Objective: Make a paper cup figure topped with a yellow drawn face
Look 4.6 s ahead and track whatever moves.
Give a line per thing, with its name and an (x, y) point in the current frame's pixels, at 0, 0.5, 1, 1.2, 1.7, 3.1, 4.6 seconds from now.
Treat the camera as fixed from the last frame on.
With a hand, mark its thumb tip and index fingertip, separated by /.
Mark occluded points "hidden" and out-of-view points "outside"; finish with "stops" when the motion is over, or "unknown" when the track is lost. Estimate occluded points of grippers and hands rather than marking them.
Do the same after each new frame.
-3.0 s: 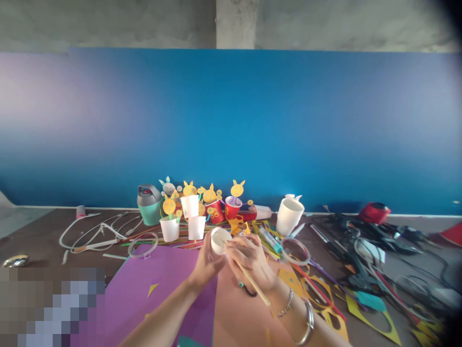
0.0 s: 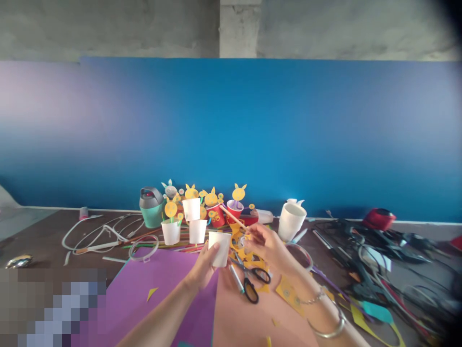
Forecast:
white paper cup: (219, 249) (224, 258) (225, 258) (225, 258) (225, 260) (226, 265) (223, 250)
wooden stick: (235, 219) (221, 245) (222, 247) (223, 249) (221, 250) (221, 263) (250, 217)
left hand: (219, 243)/(226, 243) (226, 253)/(234, 254) (230, 255)/(235, 255) (230, 255)/(235, 256) (230, 258)/(235, 256) (230, 267)/(235, 256) (231, 263)/(227, 242)
right hand: (246, 242)/(247, 237) (236, 258)/(238, 260) (235, 260)/(236, 261) (234, 262)/(235, 262) (237, 261)/(239, 264) (238, 272)/(243, 276) (255, 228)/(252, 230)

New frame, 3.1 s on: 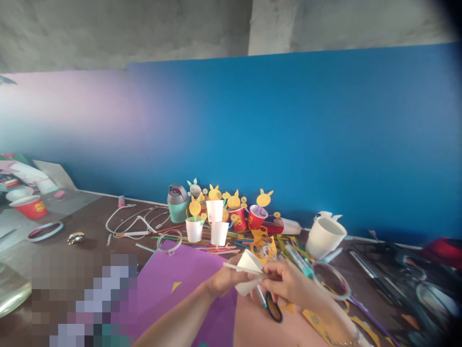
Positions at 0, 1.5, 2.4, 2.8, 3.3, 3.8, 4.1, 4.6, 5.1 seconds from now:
white paper cup: (248, 273) (245, 256) (250, 259) (242, 252) (225, 239) (230, 242) (244, 253) (251, 260) (252, 264)
wooden stick: (244, 270) (279, 228) (253, 251) (240, 262) (298, 267) (319, 260) (309, 241) (285, 249) (267, 257)
left hand: (254, 276)/(258, 265) (254, 272)/(249, 248) (249, 267)/(250, 248) (249, 262)/(243, 243) (233, 243)/(228, 231) (239, 249)/(232, 235) (250, 264)/(242, 240) (252, 269)/(247, 247) (256, 274)/(251, 249)
right hand: (262, 283)/(267, 289) (284, 241)/(280, 242) (265, 259)/(259, 259) (267, 258)/(259, 241) (287, 247)/(279, 251) (319, 252)/(314, 259) (293, 243)/(287, 244) (271, 244)/(272, 257) (265, 252)/(267, 259)

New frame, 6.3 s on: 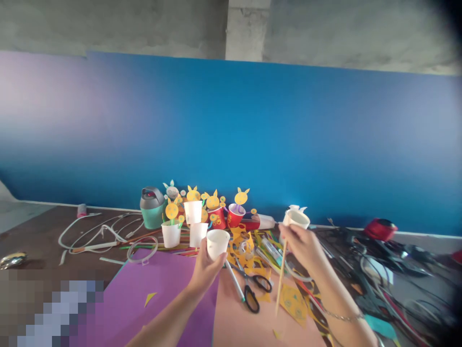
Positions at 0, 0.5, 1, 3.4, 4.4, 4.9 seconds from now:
white paper cup: (217, 245) (213, 244) (210, 244) (214, 246) (224, 254) (227, 256)
wooden stick: (282, 274) (281, 290) (279, 308) (279, 308) (267, 238) (252, 250)
black-handled scissors: (250, 284) (249, 289) (245, 279) (228, 286) (244, 289) (244, 289)
left hand: (225, 252)/(218, 238) (213, 242)/(216, 238) (210, 239)/(214, 238) (215, 244)/(221, 242) (229, 260)/(220, 239) (232, 261)/(224, 242)
right hand: (280, 226)/(284, 240) (254, 287)/(244, 265) (252, 266)/(251, 273) (227, 273)/(233, 285) (269, 240)/(267, 237) (246, 255)/(242, 254)

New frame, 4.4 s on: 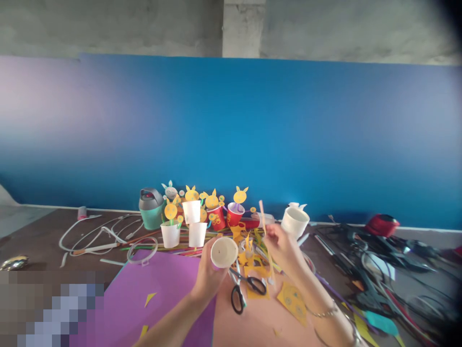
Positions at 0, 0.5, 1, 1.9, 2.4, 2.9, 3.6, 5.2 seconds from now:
white paper cup: (224, 254) (226, 255) (226, 260) (210, 243) (202, 240) (198, 240) (232, 264) (235, 262)
wooden stick: (266, 236) (250, 249) (240, 262) (197, 235) (272, 262) hidden hidden hidden
left hand: (228, 259)/(219, 238) (232, 260)/(223, 242) (234, 265)/(226, 244) (214, 246)/(211, 235) (203, 238)/(200, 228) (204, 241)/(200, 231) (235, 270)/(226, 245) (234, 267)/(230, 246)
right hand: (268, 238)/(266, 235) (245, 254)/(241, 253) (236, 262)/(230, 265) (233, 262)/(229, 272) (270, 259)/(273, 274) (293, 243)/(296, 261) (238, 257)/(236, 234) (240, 247)/(228, 240)

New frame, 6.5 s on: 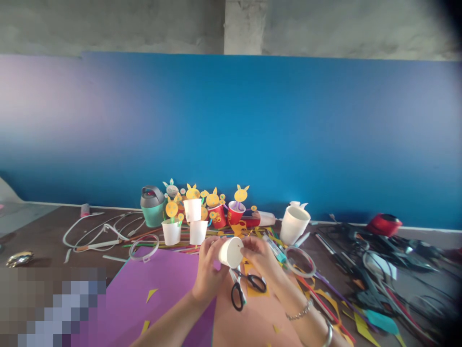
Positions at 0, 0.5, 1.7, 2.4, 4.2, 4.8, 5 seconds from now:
white paper cup: (231, 253) (229, 251) (231, 253) (235, 262) (208, 241) stops
yellow and blue straws: hidden hidden hidden hidden hidden (226, 227) (241, 223)
left hand: (228, 257)/(226, 240) (226, 256)/(223, 239) (229, 258)/(227, 240) (234, 264)/(231, 246) (213, 245)/(197, 229) (219, 254)/(220, 252) (231, 263)/(235, 261)
right hand: (240, 249)/(238, 248) (239, 248)/(239, 251) (240, 248)/(241, 252) (247, 251)/(248, 255) (229, 239)/(228, 243) (227, 227)/(226, 227) (247, 215)/(244, 216)

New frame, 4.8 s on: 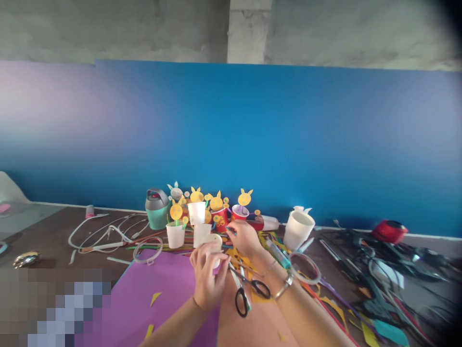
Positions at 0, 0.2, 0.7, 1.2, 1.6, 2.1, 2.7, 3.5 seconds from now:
yellow and blue straws: (230, 230) (245, 227) (230, 254) (232, 258) (238, 265) (238, 273) (239, 272) hidden
left hand: (224, 258)/(225, 255) (235, 267)/(239, 266) (226, 247)/(231, 254) (227, 248)/(226, 257) (230, 251)/(229, 256) (233, 255)/(230, 262) (238, 259)/(241, 259) (238, 257)/(236, 268)
right hand: (231, 230)/(229, 231) (251, 219)/(248, 220) (241, 272)/(234, 269) (239, 260)/(235, 256) (252, 273)/(245, 269) (238, 266)/(243, 278) (238, 269)/(247, 281) unknown

